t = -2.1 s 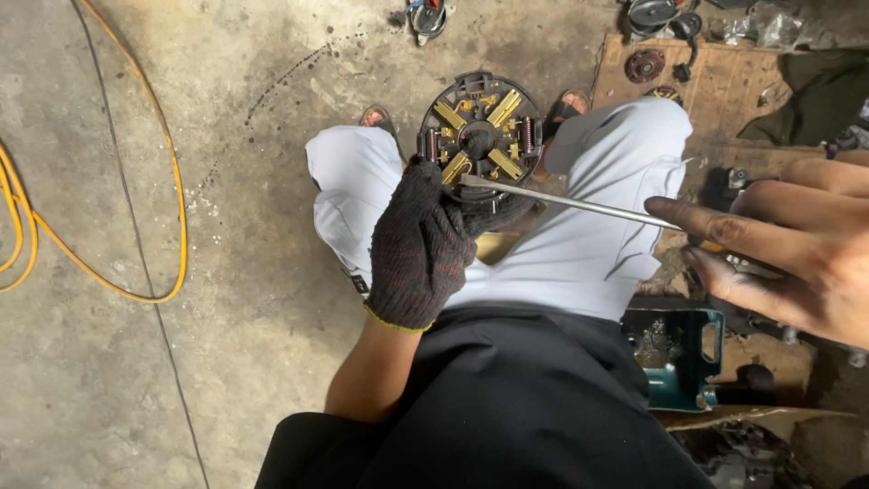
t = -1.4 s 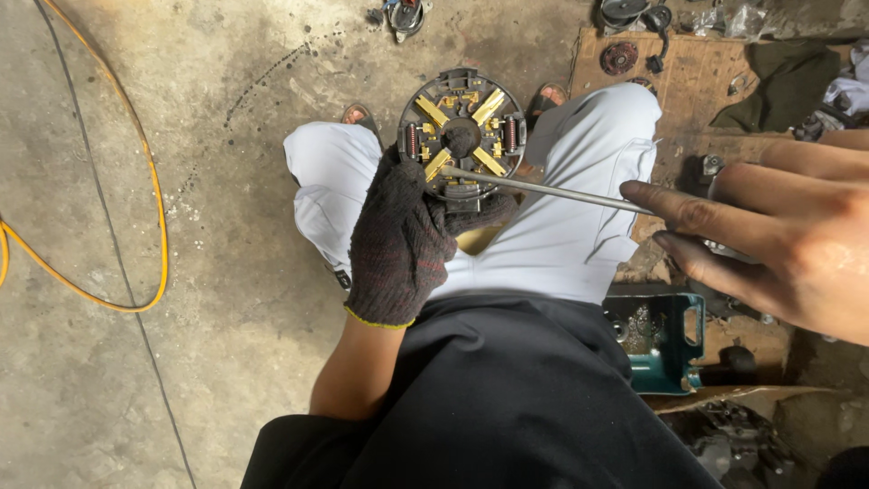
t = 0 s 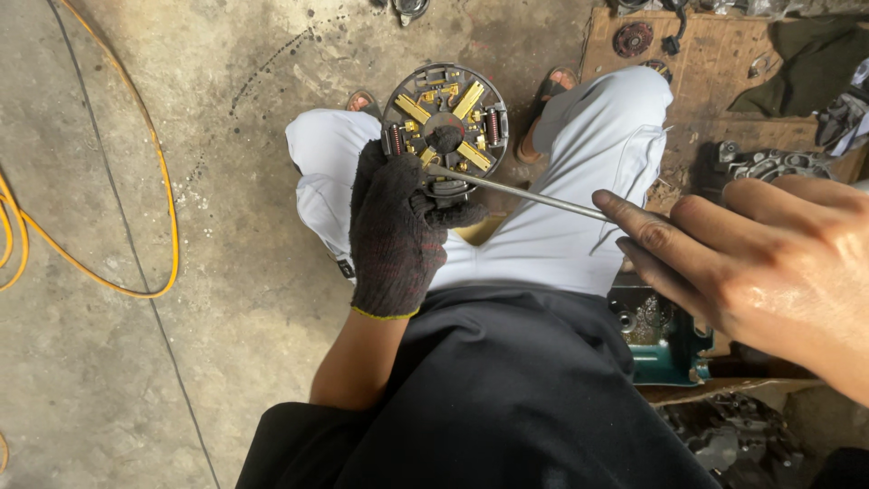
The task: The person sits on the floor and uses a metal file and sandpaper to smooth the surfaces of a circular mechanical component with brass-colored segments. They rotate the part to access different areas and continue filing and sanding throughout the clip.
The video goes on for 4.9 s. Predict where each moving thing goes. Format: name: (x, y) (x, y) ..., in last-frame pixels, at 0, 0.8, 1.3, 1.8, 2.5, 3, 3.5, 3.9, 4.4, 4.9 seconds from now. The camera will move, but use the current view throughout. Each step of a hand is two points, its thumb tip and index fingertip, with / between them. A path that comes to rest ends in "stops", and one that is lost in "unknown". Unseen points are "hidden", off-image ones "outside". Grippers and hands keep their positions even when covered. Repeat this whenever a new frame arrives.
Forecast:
round brush holder plate with brass segments: (444, 130) (434, 122) (457, 132) (472, 141) (456, 139) (443, 129) outside outside outside (465, 72)
long flat screwdriver with orange handle: (604, 216) (583, 221) (608, 220) (612, 216) (584, 222) (645, 204) outside outside outside hidden
left hand: (400, 163)/(405, 146) (396, 160)/(405, 141) (408, 168)/(422, 138) (415, 171)/(436, 125) (419, 175)/(426, 160) (423, 173)/(411, 150) outside outside outside (440, 93)/(442, 62)
right hand: (640, 257)/(606, 196) (625, 264)/(600, 210) (654, 265)/(627, 209) (665, 256)/(632, 203) (628, 250)/(603, 206) (680, 239)/(695, 198) outside outside outside (487, 92)/(470, 68)

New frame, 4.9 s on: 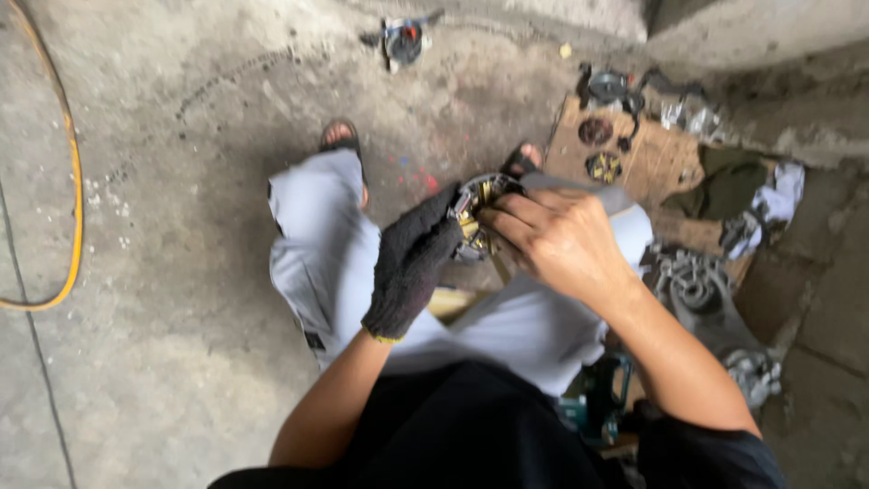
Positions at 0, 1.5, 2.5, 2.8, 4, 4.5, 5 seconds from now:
round brush holder plate with brass segments: (483, 215) (473, 278) (468, 287) (460, 283) (457, 290) stops
folded gray sandpaper: hidden (487, 386) (524, 346) (535, 339) (532, 333) (539, 341) (540, 355)
left hand: (455, 227)/(458, 192) (451, 302)/(447, 226) (472, 294)/(444, 236) (459, 295)/(433, 233) (455, 312)/(428, 241) (462, 297)/(436, 248) (455, 310)/(419, 254)
right hand: (503, 240)/(491, 218) (480, 305)/(470, 294) (504, 283)/(493, 252) (559, 289)/(552, 231) (495, 299)/(500, 260) (482, 309)/(489, 274) (512, 325)/(516, 279)

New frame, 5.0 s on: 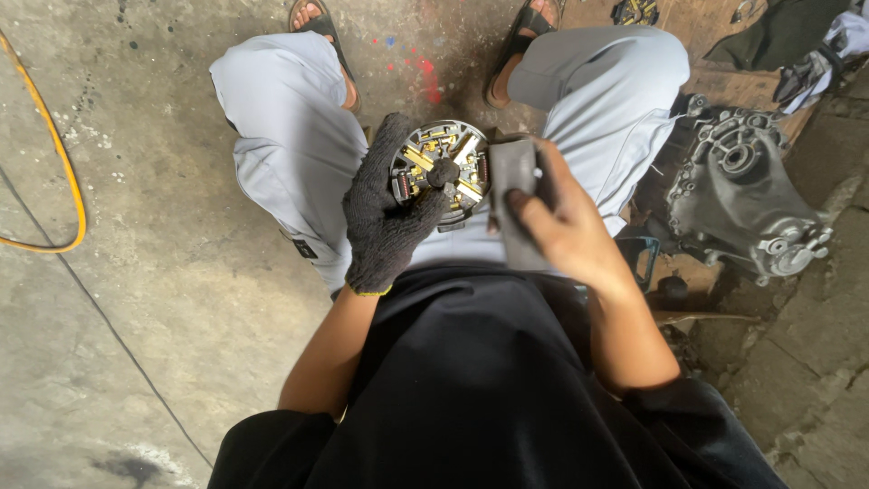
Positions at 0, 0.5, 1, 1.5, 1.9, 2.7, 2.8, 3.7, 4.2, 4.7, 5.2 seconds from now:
round brush holder plate with brass segments: (443, 174) (439, 164) (442, 164) (441, 158) (446, 171) (456, 159) (454, 159) (451, 163) (452, 159) (446, 169) (442, 153)
folded gray sandpaper: (517, 201) (476, 196) (471, 195) (473, 194) (504, 160) (492, 182) (490, 190) (494, 168) (491, 166) (483, 169) (486, 157)
left hand: (447, 191)/(396, 127) (453, 194)/(396, 128) (446, 183)/(401, 125) (446, 183)/(395, 120) (452, 193)/(406, 120) (453, 177)/(415, 115) (454, 183)/(409, 122) (423, 185)/(419, 153) (448, 187)/(445, 154) (441, 206)/(445, 183) (410, 217)/(379, 133)
right hand: (513, 199)/(517, 145) (475, 200)/(484, 171) (470, 198)/(473, 174) (475, 203)/(479, 172) (500, 159)/(497, 138) (493, 179)/(500, 156) (488, 187)/(495, 166) (497, 164)/(489, 148) (495, 163)/(490, 150) (487, 166)/(482, 154) (490, 153)/(485, 139)

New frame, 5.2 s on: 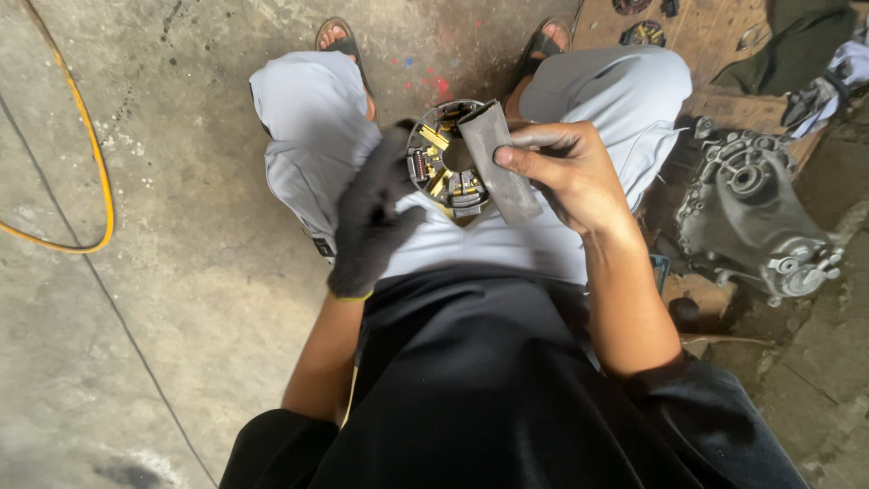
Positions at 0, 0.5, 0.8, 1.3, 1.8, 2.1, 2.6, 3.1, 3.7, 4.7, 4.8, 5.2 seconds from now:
round brush holder plate with brass segments: (458, 158) (467, 150) (461, 151) (471, 143) (476, 146) (470, 146) (464, 140) (460, 139) (453, 134) (453, 131) (454, 132) (465, 127)
folded gray sandpaper: (498, 162) (510, 152) (507, 153) (518, 145) (522, 146) (514, 150) (470, 162) (466, 160) (466, 155) (468, 153) (472, 153) (486, 154)
left hand: (426, 218)/(400, 139) (455, 199)/(440, 150) (448, 188)/(444, 159) (461, 183)/(462, 149) (470, 189)/(466, 153) (465, 181)/(461, 152) (481, 192)/(462, 175) (473, 187)/(456, 170) (463, 179)/(452, 163) (468, 174)/(456, 157) (463, 170)/(453, 153) (478, 171)/(465, 149)
right hand: (503, 158)/(498, 145) (517, 145)/(508, 131) (515, 146)/(507, 135) (528, 133)/(521, 126) (534, 138)/(528, 131) (519, 137)/(511, 124) (493, 206)/(477, 159) (482, 195)/(474, 160) (479, 187)/(470, 156) (482, 179)/(472, 151) (482, 177)/(472, 151) (498, 167)/(487, 150)

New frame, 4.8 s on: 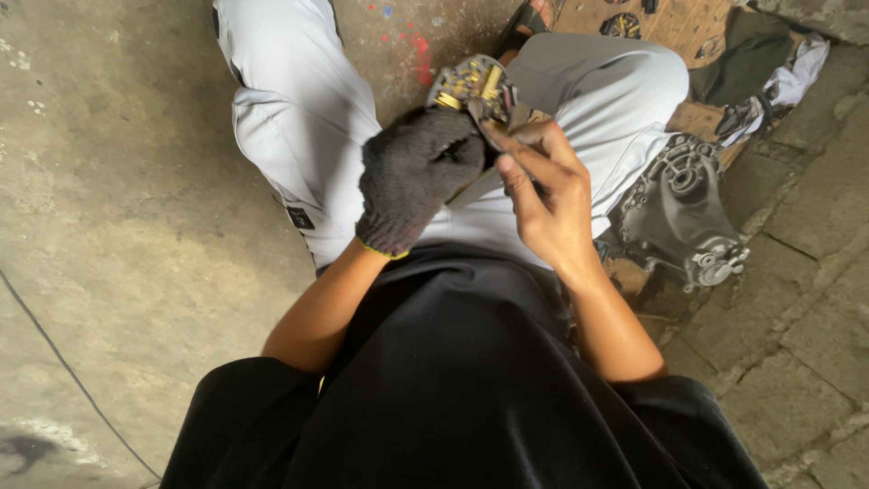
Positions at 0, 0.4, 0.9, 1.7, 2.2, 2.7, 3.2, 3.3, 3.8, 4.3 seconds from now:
round brush holder plate with brass segments: (471, 105) (482, 100) (480, 100) (473, 98) (480, 97) stops
folded gray sandpaper: (489, 132) (502, 134) (493, 134) (488, 134) (491, 127) (503, 135) (511, 149) (512, 149) (507, 146) (503, 138)
left hand: (475, 149)/(466, 128) (490, 152)/(478, 125) (488, 154)/(479, 137) (480, 154)/(470, 133) (483, 152)/(471, 141) (481, 150)/(476, 128) (487, 148)/(483, 128) (489, 149)/(486, 127) (487, 143)/(482, 121) (481, 146)/(476, 124)
right hand: (496, 159)/(489, 129) (514, 151)/(503, 130) (504, 165)/(497, 131) (504, 168)/(493, 132) (504, 168)/(495, 123) (513, 161)/(502, 123) (521, 161)/(507, 128) (523, 161)/(511, 126) (517, 161)/(508, 132) (517, 157)/(503, 122)

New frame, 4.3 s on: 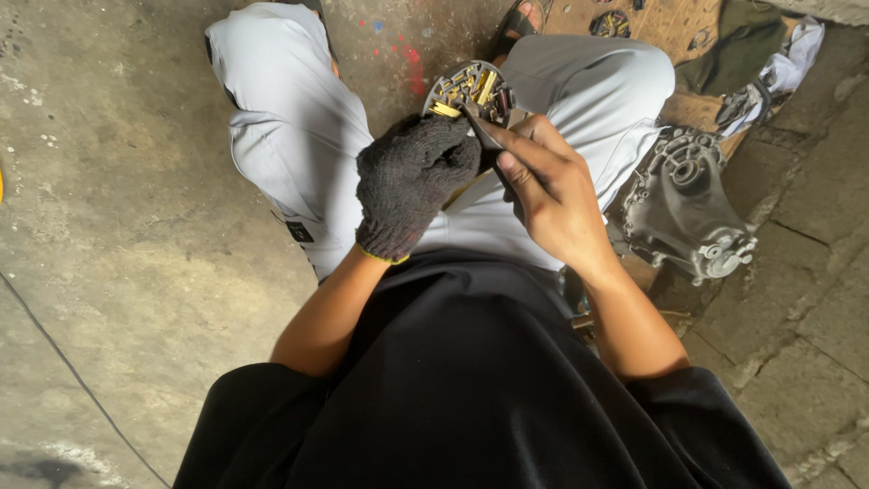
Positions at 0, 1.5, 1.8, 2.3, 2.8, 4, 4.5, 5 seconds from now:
left hand: (469, 152)/(462, 132) (472, 148)/(468, 127) (470, 148)/(459, 127) (470, 150)/(464, 124) (465, 141)/(461, 123) (463, 137)/(452, 113) (466, 140)/(459, 116) (480, 143)/(472, 117)

